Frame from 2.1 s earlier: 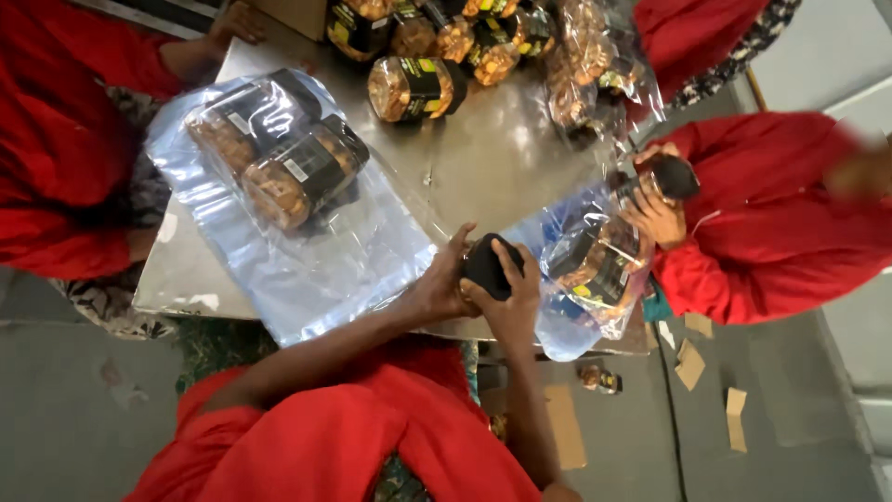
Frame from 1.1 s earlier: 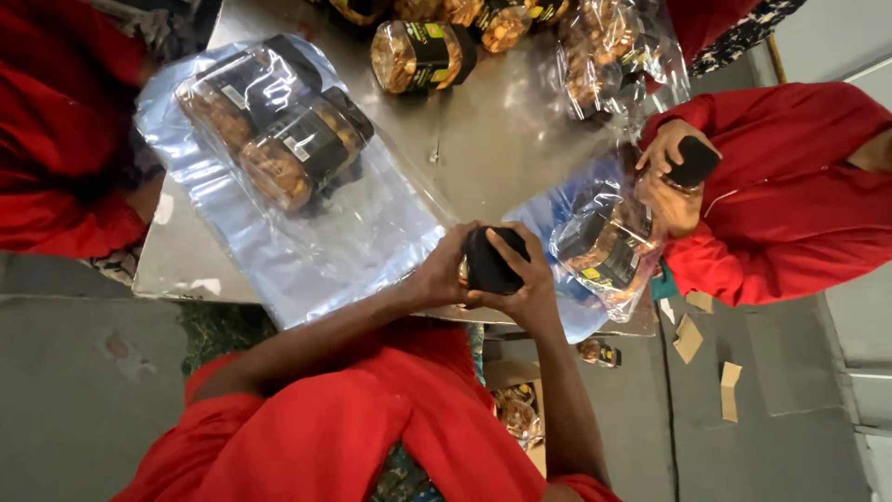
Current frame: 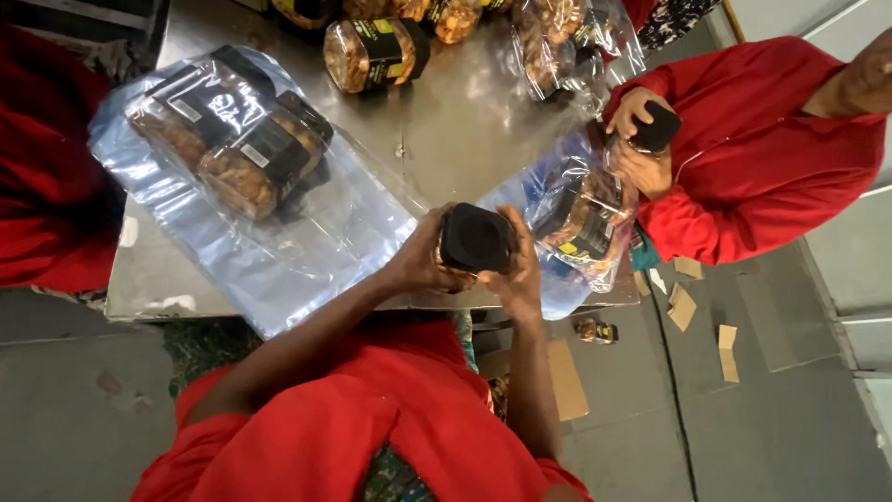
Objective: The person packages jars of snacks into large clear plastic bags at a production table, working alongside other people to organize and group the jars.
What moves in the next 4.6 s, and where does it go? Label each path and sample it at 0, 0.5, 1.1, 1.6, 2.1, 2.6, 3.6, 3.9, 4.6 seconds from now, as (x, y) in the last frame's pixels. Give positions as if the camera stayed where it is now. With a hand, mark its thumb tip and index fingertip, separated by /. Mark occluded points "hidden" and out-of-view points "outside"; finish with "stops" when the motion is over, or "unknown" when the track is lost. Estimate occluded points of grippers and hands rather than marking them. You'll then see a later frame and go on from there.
snack jar with black lid: (472, 241) (470, 240) (470, 240) (460, 253) (432, 343) (397, 271) (313, 214) (261, 204) outside
clear plastic bag of jars: (248, 151) (248, 151) (248, 151) (248, 151) (252, 178) (269, 190) (252, 200) (192, 194) outside
left hand: (466, 286)/(459, 207) (467, 278)/(456, 208) (468, 283)/(444, 196) (361, 314)/(359, 298) (359, 300)/(362, 267) (349, 318)/(366, 275) (333, 292)/(336, 288) (299, 287)/(306, 273) (297, 288)/(305, 258)
right hand: (473, 276)/(507, 214) (447, 266)/(477, 219) (515, 257)/(519, 225) (436, 290)/(461, 250) (467, 336)/(437, 305) (412, 272)/(408, 245) (373, 295)/(402, 226) (274, 222)/(265, 176) (599, 25)/outside

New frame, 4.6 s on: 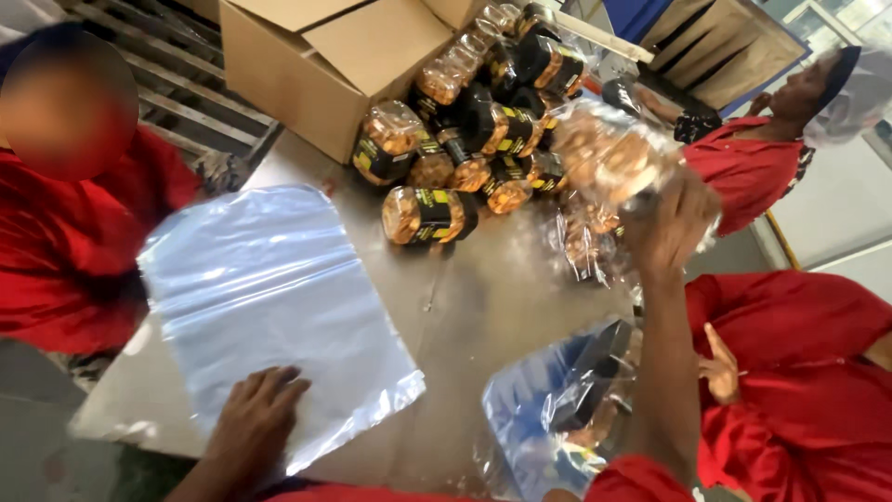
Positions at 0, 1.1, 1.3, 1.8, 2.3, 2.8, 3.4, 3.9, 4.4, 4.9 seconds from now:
clear plastic bag of jars: (620, 160) (597, 212) (597, 212) (597, 212) (597, 212) (597, 212) (597, 212) hidden hidden hidden
snack jar with black lid: (428, 216) (414, 217) (432, 253) (463, 365) (437, 380) (442, 398) (440, 436) (436, 428) (423, 450) (436, 453)
left hand: (285, 415)/(301, 383) (284, 405)/(295, 385) (282, 401)/(295, 382) (405, 426)/(413, 367) (472, 372)/(471, 300) (461, 400)/(463, 307) (450, 426)/(469, 339) (459, 427)/(465, 341) (444, 448)/(470, 357) (454, 454)/(466, 364)
right hand: (630, 203)/(668, 164) (437, 245)/(447, 189) (463, 254)/(480, 236) (515, 303)/(499, 329) (517, 318)/(495, 343) (460, 384)/(476, 318) (461, 425)/(485, 340) (439, 409)/(478, 351) (461, 461)/(446, 381) (446, 463)/(456, 387)

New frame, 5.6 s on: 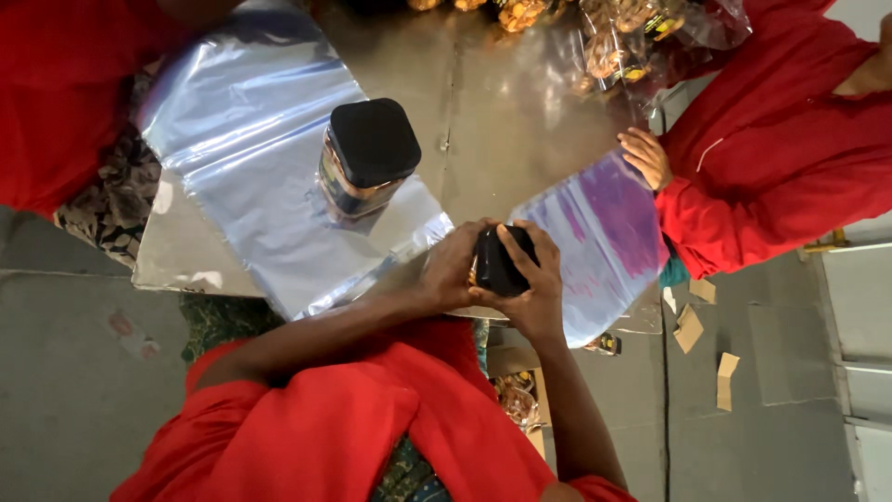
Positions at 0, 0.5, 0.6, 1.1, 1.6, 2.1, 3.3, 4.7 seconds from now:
snack jar with black lid: (502, 261) (507, 250) (505, 245) (505, 240) (505, 240) (504, 243) (489, 262) (439, 288)
snack jar with black lid: (367, 159) (367, 159) (367, 159) (367, 159) (367, 159) (367, 159) (502, 170) (487, 187)
clear plastic bag: (286, 167) (286, 167) (286, 167) (286, 167) (286, 167) (286, 167) (286, 167) (282, 194)
left hand: (499, 287)/(493, 222) (497, 297)/(497, 211) (496, 294)/(493, 205) (492, 277)/(491, 200) (494, 279)/(492, 200) (497, 286)/(496, 210) (478, 183)/(487, 104) (341, 261)/(334, 260)
right hand: (469, 294)/(502, 230) (560, 270)/(544, 216) (584, 258)/(554, 215) (479, 264)/(518, 217) (481, 265)/(519, 219) (543, 258)/(551, 221) (472, 303)/(501, 267) (433, 325)/(475, 262)

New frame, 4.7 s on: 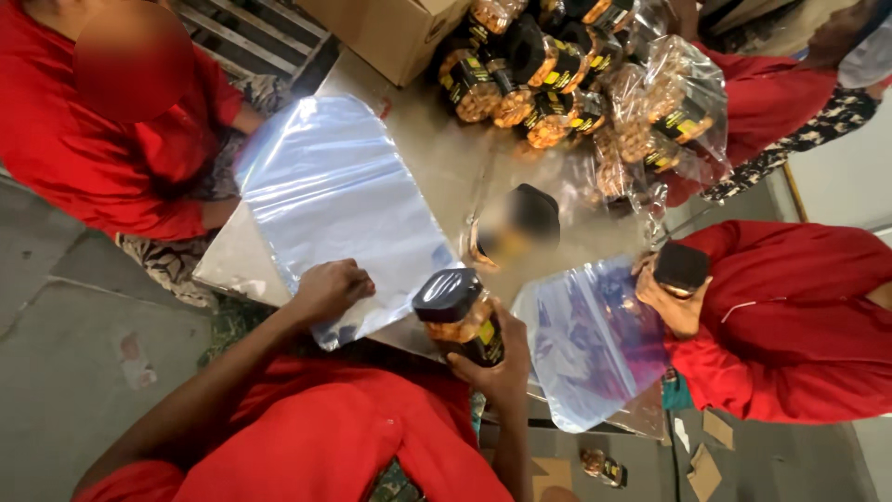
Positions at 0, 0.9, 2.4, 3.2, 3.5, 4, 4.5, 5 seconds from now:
snack jar with black lid: (461, 321) (436, 314) (361, 172) (358, 161) (366, 152) (367, 138) stops
clear plastic bag: (346, 216) (350, 210) (345, 216) (346, 218) (354, 219) (364, 221) (368, 214) (374, 215)
left hand: (374, 291)/(367, 290) (347, 302)/(363, 259) (409, 327)/(438, 299) (417, 354)/(420, 344) (404, 346)/(436, 308) (401, 324)/(421, 309) (396, 327)/(431, 298) (391, 326)/(424, 293)
right hand: (452, 355)/(496, 300) (432, 333)/(458, 278) (380, 176)/(385, 166) (371, 167)/(379, 142) (374, 166)/(381, 146) (375, 210)/(404, 181) (546, 266)/(553, 231) (537, 200)/(557, 197)

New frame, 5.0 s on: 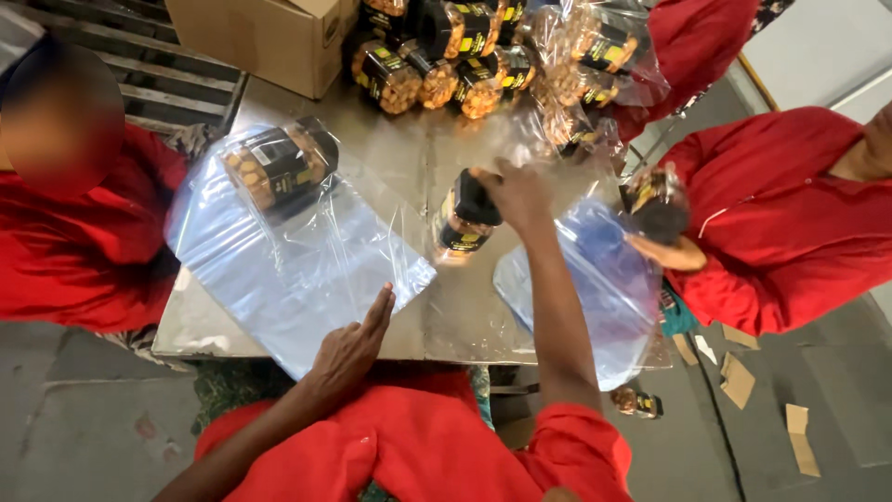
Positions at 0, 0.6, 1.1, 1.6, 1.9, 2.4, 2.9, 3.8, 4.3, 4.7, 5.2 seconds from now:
snack jar with black lid: (470, 213) (473, 213) (476, 233) (470, 255) (471, 267) (422, 311) (381, 251) (324, 197) stops
snack jar with black lid: hidden hidden hidden hidden hidden (248, 277) (248, 277) (248, 277) (248, 277) (339, 271) (476, 282)
clear plastic bag: (307, 237) (305, 238) (308, 236) (301, 236) (311, 237) (331, 240) (325, 231) (339, 228) (347, 220) (330, 215) (341, 222)
left hand: (364, 338)/(387, 296) (366, 337)/(388, 294) (365, 335)/(386, 294) (363, 333)/(383, 289) (361, 331)/(382, 287) (367, 331)/(394, 284) (376, 333)/(396, 291) (394, 332)/(415, 294) (402, 333)/(415, 283) (394, 313)/(403, 292) (390, 327)/(405, 282)
right hand: (472, 173)/(495, 164) (503, 219)/(516, 181) (502, 256)/(520, 197) (460, 295)/(481, 243) (455, 303)/(489, 260) (445, 302)/(425, 302) (396, 254)/(385, 252) (391, 243)/(390, 223) (291, 292)/(296, 202) (389, 296)/(374, 206) (506, 302)/(466, 249)

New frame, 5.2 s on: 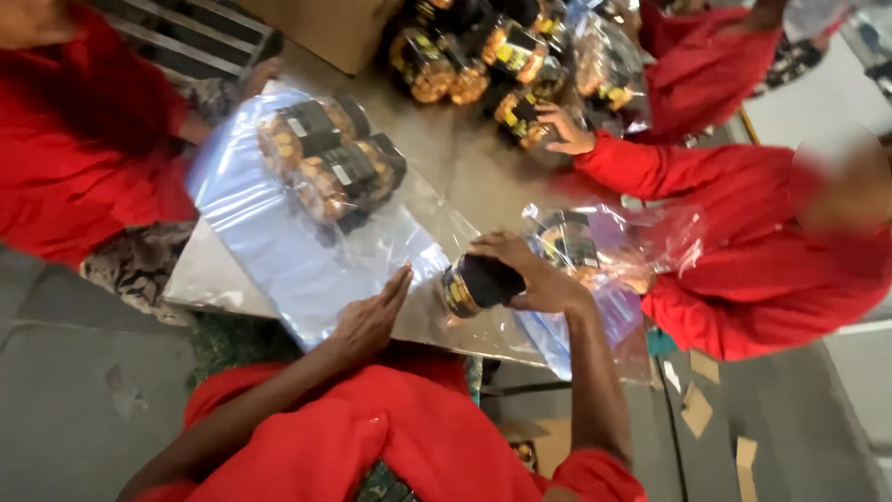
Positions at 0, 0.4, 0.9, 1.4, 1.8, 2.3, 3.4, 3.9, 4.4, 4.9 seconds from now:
snack jar with black lid: (351, 177) (351, 177) (351, 177) (351, 177) (351, 177) (351, 177) (351, 177) (351, 177) (351, 177) (344, 150)
snack jar with black lid: (479, 282) (483, 270) (496, 267) (496, 274) (497, 273) (497, 276) (396, 247) (371, 208) (371, 208) (393, 150)
clear plastic bag: (348, 202) (342, 195) (340, 196) (339, 192) (338, 191) (338, 187) (343, 197) (340, 190) (333, 174) (359, 154)
left hand: (384, 314)/(405, 272) (374, 315)/(396, 271) (374, 314)/(397, 267) (372, 315)/(394, 269) (375, 312)/(394, 266) (373, 313)/(395, 267) (394, 314)/(420, 280) (399, 330)/(416, 285) (367, 257)/(383, 248) (246, 270)/(184, 232)
right hand: (505, 305)/(475, 247) (482, 284)/(538, 231) (489, 305)/(542, 245) (476, 302)/(515, 266) (509, 315)/(536, 258) (464, 305)/(507, 270) (411, 250)/(423, 235) (405, 269)/(412, 238) (377, 272)/(408, 203) (401, 207)/(440, 154)

